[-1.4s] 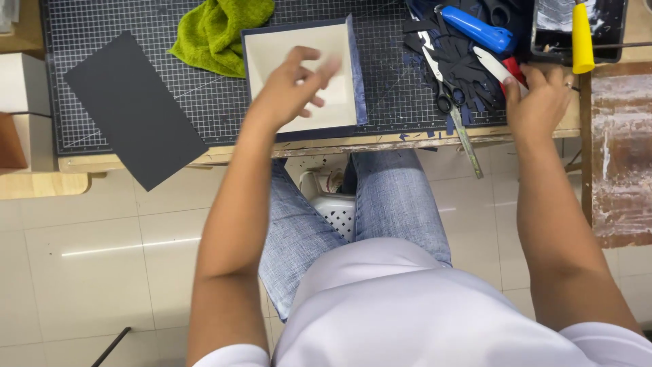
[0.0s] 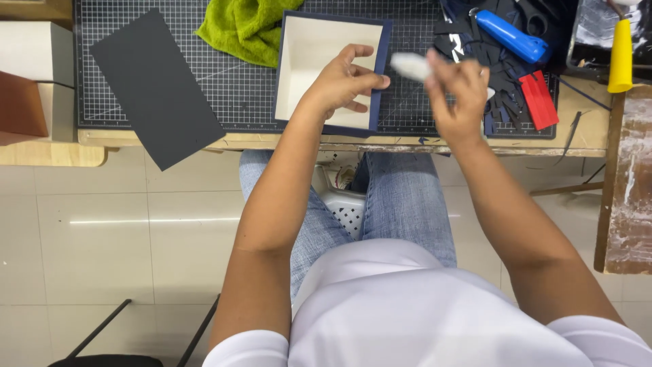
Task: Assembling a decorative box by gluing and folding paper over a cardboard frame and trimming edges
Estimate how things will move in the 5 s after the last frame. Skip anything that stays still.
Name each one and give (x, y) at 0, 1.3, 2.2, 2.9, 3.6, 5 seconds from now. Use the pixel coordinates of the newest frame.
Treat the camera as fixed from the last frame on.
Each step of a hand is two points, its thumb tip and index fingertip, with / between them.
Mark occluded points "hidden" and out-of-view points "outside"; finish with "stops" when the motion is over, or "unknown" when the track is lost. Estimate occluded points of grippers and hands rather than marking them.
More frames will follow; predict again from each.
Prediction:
navy box with cream interior: (331, 73) (331, 76) (323, 74) (318, 78) (320, 80) (323, 85)
white bone folder: (440, 74) (413, 74) (461, 83) stops
left hand: (386, 83)/(374, 55) (386, 84)/(384, 64) (330, 125)/(361, 96) (373, 117)/(370, 117) (374, 112)/(356, 128) (340, 121)/(324, 140)
right hand: (427, 79)/(430, 56) (414, 58)/(406, 47) (420, 68)/(422, 55) (392, 89)/(389, 86) (387, 107)/(371, 112) (376, 116)/(351, 112)

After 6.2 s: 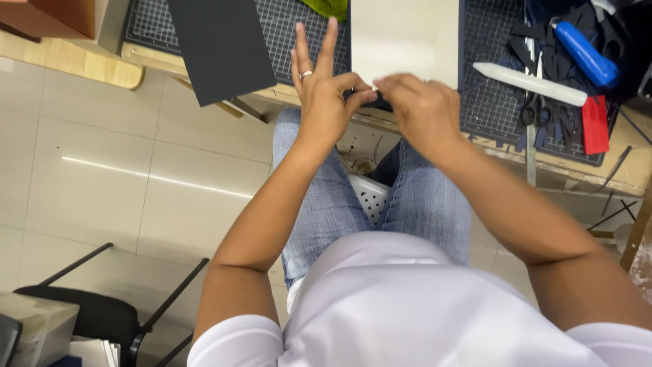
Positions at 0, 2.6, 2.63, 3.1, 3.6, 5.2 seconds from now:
white bone folder: (530, 84) (538, 72) (532, 74) (520, 89) (458, 107) (448, 96)
left hand: (378, 88)/(364, 98) (461, 25)/outside (476, 37)/outside (472, 72)/(433, 2) unknown
right hand: (390, 86)/(377, 80) (545, 80)/(540, 78) (535, 83)/(531, 83) (519, 103)/(523, 85) (464, 121)/(466, 101) (447, 104)/(449, 81)

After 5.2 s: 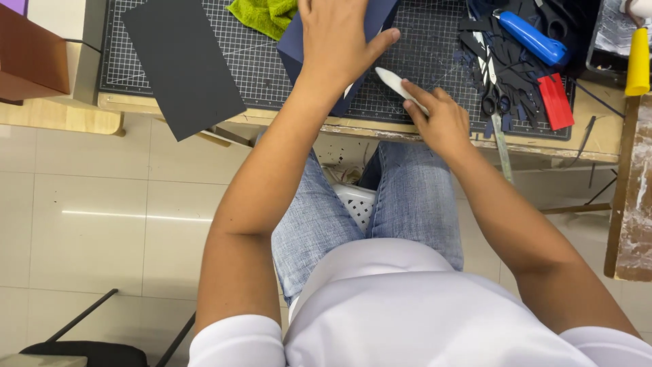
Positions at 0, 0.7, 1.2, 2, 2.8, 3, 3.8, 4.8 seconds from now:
navy box with cream interior: hidden (342, 33) (341, 31) (346, 23) (342, 22) (341, 22) (343, 24) (346, 17)
white bone folder: (410, 96) (383, 100) (402, 74) (375, 112) (397, 64) (392, 53) (390, 74) (370, 99)
right hand: (408, 104)/(405, 82) (396, 101)/(388, 83) (405, 90)/(396, 75) (389, 114)/(377, 95) (401, 76)/(399, 58) (397, 65)/(393, 54) (395, 93)/(385, 71) (372, 103)/(366, 95)

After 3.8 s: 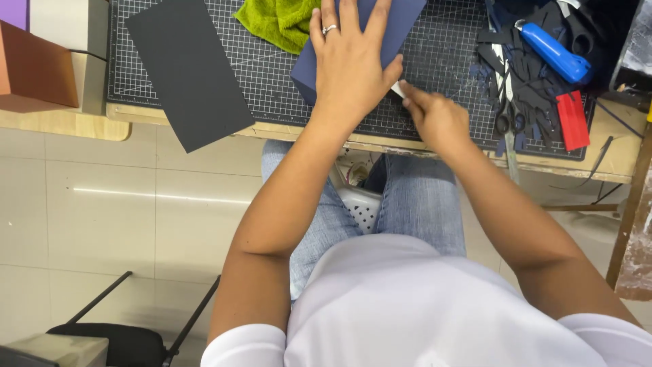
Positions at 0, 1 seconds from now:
white bone folder: (402, 93) (381, 118)
right hand: (407, 113)/(397, 89) (383, 123)/(377, 112)

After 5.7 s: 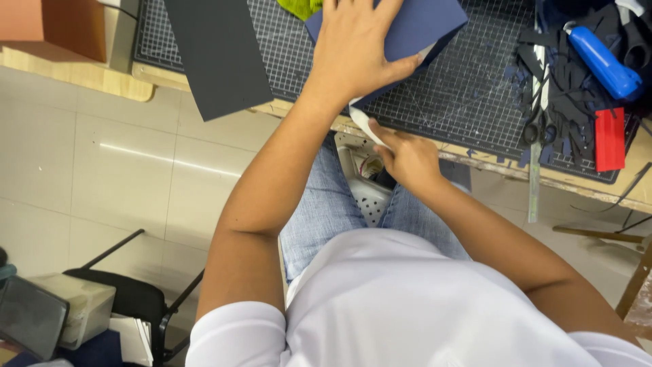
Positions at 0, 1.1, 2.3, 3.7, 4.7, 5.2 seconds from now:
white bone folder: (371, 129) (410, 100) (398, 112) (438, 86) (430, 88) (427, 92)
right hand: (377, 145)/(372, 119) (408, 117)/(410, 93) (407, 134)/(401, 123) (439, 101)/(443, 77) (434, 105)/(436, 84) (427, 118)/(423, 107)

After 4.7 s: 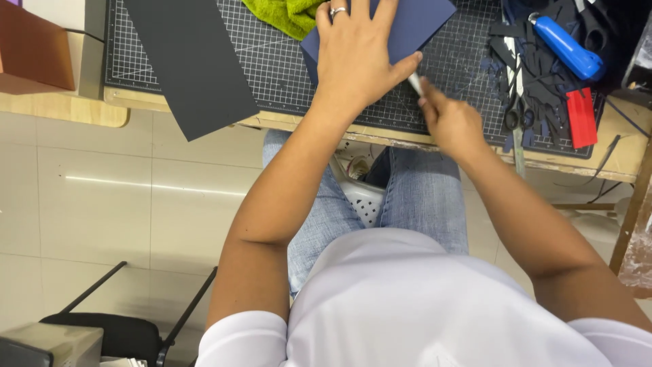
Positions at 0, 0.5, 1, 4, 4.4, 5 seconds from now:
navy box with cream interior: (375, 43) (378, 45) (380, 46) (377, 49) (376, 59) (375, 72)
white bone folder: (419, 88) (417, 92) (379, 125) (422, 84) (417, 92) (450, 133)
right hand: (426, 104)/(424, 83) (420, 117)/(414, 106) (396, 135)/(391, 109) (424, 100)/(426, 79) (423, 109)/(421, 88) (452, 140)/(446, 122)

